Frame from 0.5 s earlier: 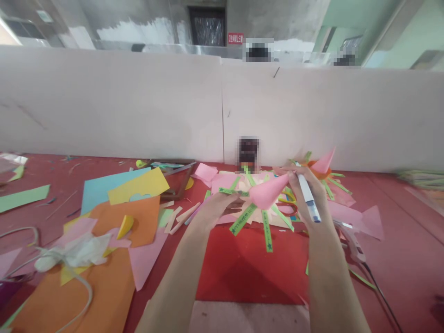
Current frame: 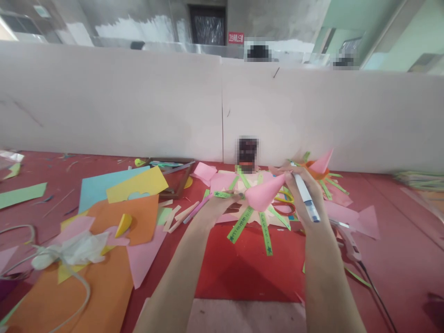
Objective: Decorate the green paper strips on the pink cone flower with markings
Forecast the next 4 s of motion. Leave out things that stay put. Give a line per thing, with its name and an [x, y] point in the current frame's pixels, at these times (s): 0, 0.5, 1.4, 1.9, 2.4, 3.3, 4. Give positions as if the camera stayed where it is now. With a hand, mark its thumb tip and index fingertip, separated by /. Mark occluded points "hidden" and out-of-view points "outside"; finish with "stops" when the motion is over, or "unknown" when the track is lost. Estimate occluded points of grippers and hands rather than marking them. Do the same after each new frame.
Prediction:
pink paper cone flower with green strips: [259, 196] [259, 195] [257, 187] [259, 188] [258, 188] [259, 189] [262, 190]
left hand: [244, 195]/[244, 198] [246, 198]/[247, 195] [246, 196]/[248, 186] [240, 199]/[246, 194] [239, 190]/[242, 191] [241, 196]/[244, 194] [214, 182]/[220, 175]
right hand: [288, 175]/[281, 172] [290, 175]/[284, 168] [287, 177]/[289, 185] [292, 174]/[293, 180] [289, 174]/[290, 180] [289, 174]/[290, 178] [290, 176]/[287, 176]

